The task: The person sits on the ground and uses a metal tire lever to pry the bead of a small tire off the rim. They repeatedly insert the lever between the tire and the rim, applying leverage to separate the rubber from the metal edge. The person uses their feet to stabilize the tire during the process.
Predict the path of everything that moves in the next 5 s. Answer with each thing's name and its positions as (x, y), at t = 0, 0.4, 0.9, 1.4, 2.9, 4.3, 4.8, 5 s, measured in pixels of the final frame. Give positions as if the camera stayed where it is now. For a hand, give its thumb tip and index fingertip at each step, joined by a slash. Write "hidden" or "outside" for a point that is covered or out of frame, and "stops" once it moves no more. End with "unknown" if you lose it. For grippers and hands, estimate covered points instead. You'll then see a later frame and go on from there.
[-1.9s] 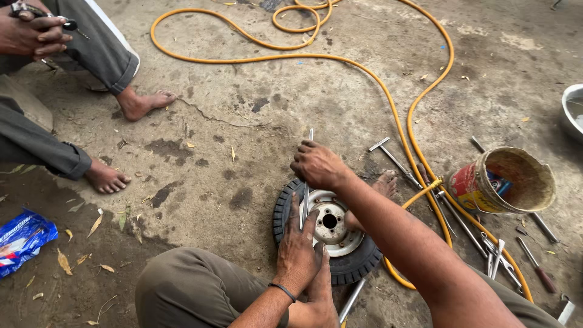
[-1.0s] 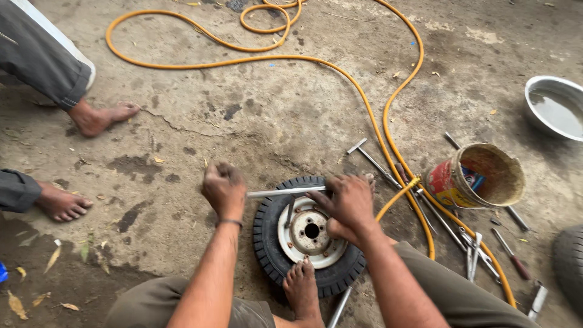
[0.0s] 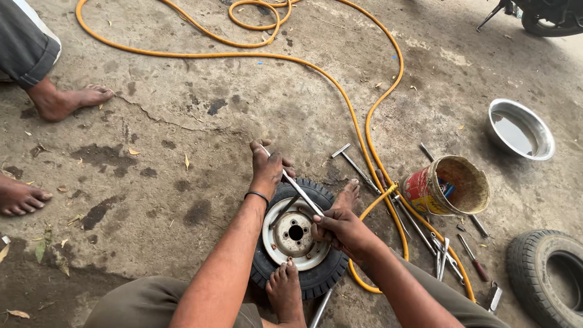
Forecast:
large metal T-handle socket wrench: (300, 191) (300, 204) (296, 208) (290, 209) (277, 203) (284, 195) (280, 206) (286, 209)
left hand: (278, 156)/(269, 145) (297, 162)/(288, 144) (302, 257)/(281, 211) (311, 246)/(281, 230) (194, 165)/(187, 166) (255, 140)/(247, 130) (262, 154)/(253, 135) (264, 153)/(254, 132)
right hand: (316, 215)/(321, 231) (302, 231)/(302, 249) (320, 199)/(338, 175) (274, 178)/(284, 182) (283, 211)/(310, 213) (289, 215)/(287, 212) (316, 210)/(323, 182) (329, 185)/(330, 169)

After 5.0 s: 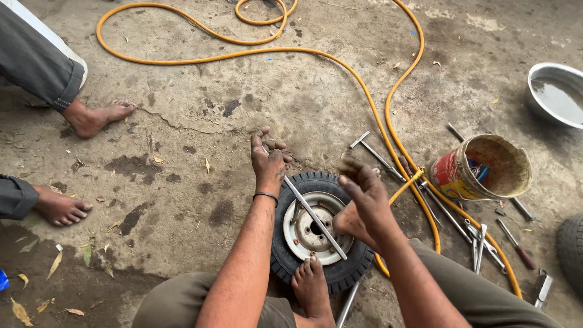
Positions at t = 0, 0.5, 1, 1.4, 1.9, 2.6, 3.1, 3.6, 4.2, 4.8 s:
large metal T-handle socket wrench: (304, 204) (310, 158) (307, 163) (309, 160) (309, 181) (326, 183) (326, 181) (324, 175) (322, 179) (325, 174)
left hand: (279, 150)/(269, 129) (283, 195)/(292, 175) (301, 195)/(302, 189) (302, 180)/(305, 177) (315, 182)/(320, 181) (337, 182)/(345, 163) (335, 144)/(317, 120) (356, 164)/(356, 160) (355, 173)/(347, 170) (347, 170)/(347, 164)
right hand: (343, 181)/(345, 163) (316, 179)/(318, 172) (307, 170)/(308, 164) (308, 169)/(308, 164) (353, 192)/(364, 168) (331, 218)/(337, 202) (313, 232)/(315, 226) (360, 204)/(363, 207) (367, 194)/(375, 189) (370, 156)/(374, 153)

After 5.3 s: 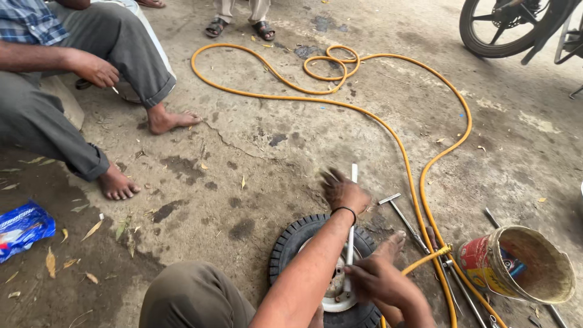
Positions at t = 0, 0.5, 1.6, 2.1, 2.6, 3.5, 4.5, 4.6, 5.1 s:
large metal T-handle socket wrench: (351, 230) (339, 230) (343, 215) (341, 238) (341, 224) (340, 205) (340, 212) (340, 213) (349, 193)
left hand: (367, 189)/(328, 165) (322, 247)/(311, 240) (319, 213)/(303, 221) (374, 192)/(367, 184) (348, 223)/(349, 214) (349, 170)/(339, 174) (334, 184)/(324, 183) (346, 184)/(335, 177) (346, 186)/(347, 184)
right hand: (363, 271)/(370, 287) (406, 206)/(401, 200) (399, 200)/(396, 195) (331, 278)/(346, 293) (389, 229)/(382, 238) (362, 231)/(376, 243) (357, 230)/(356, 241) (344, 233)/(345, 245) (358, 224)/(356, 226)

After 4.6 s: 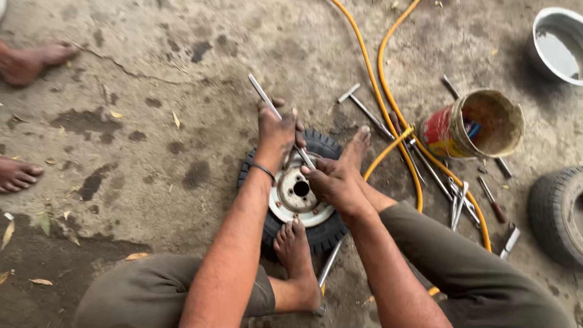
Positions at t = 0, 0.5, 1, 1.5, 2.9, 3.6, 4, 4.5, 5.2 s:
large metal T-handle socket wrench: (296, 146) (302, 122) (335, 132) (350, 112) (325, 137) (316, 143) (321, 124) (344, 145) (332, 146)
left hand: (296, 108)/(281, 102) (297, 113)/(297, 108) (318, 158)/(321, 149) (316, 130)/(324, 122) (337, 138)/(348, 120) (315, 115)/(275, 88) (338, 125)/(334, 121) (350, 119)/(321, 92) (355, 121)/(337, 123)
right hand: (306, 169)/(310, 180) (319, 158)/(318, 161) (353, 152)/(355, 144) (357, 145)/(353, 144) (433, 277)/(397, 200) (352, 233)/(350, 200) (429, 245)/(398, 184) (552, 243)/(507, 169) (361, 223)/(369, 199)

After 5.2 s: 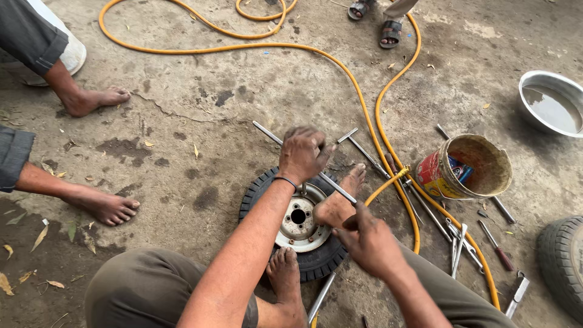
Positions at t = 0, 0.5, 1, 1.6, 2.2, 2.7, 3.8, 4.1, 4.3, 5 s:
large metal T-handle socket wrench: (314, 169) (308, 166) (317, 155) (336, 168) (334, 160) (319, 157) (333, 184) (324, 176) (327, 173) (315, 153)
left hand: (336, 149)/(321, 151) (309, 150)/(277, 132) (322, 156)/(332, 150) (358, 147)/(347, 155) (356, 182)/(356, 168) (322, 157)/(337, 127) (348, 156)/(359, 141) (323, 175)/(332, 162) (309, 212)/(322, 197) (269, 108)/(260, 96)
right hand: (336, 237)/(346, 218) (362, 271)/(343, 210) (399, 213)/(400, 196) (365, 225)/(373, 217) (376, 206)/(386, 179) (377, 211)/(376, 199) (318, 209)/(339, 206) (309, 246)/(307, 233) (344, 169)/(363, 134) (326, 165)/(335, 168)

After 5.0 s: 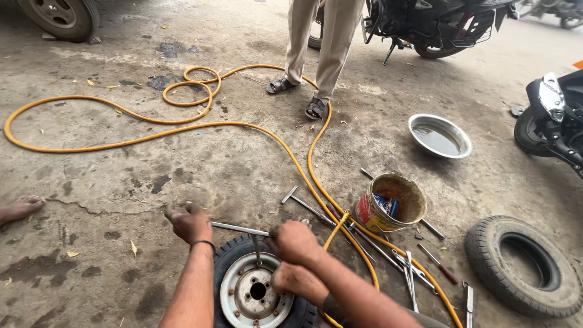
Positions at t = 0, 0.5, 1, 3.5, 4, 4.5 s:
large metal T-handle socket wrench: (254, 232) (265, 224) (268, 232) (307, 264) (287, 237) (306, 259)
left hand: (197, 200)/(185, 190) (271, 191)/(275, 187) (282, 204)/(290, 201) (207, 270)/(205, 271) (262, 237)/(263, 232) (318, 245)/(328, 219)
right hand: (267, 242)/(278, 242) (267, 246)/(269, 258) (261, 251)/(260, 260) (308, 265)/(312, 269) (294, 244)/(294, 237) (343, 245)/(350, 219)

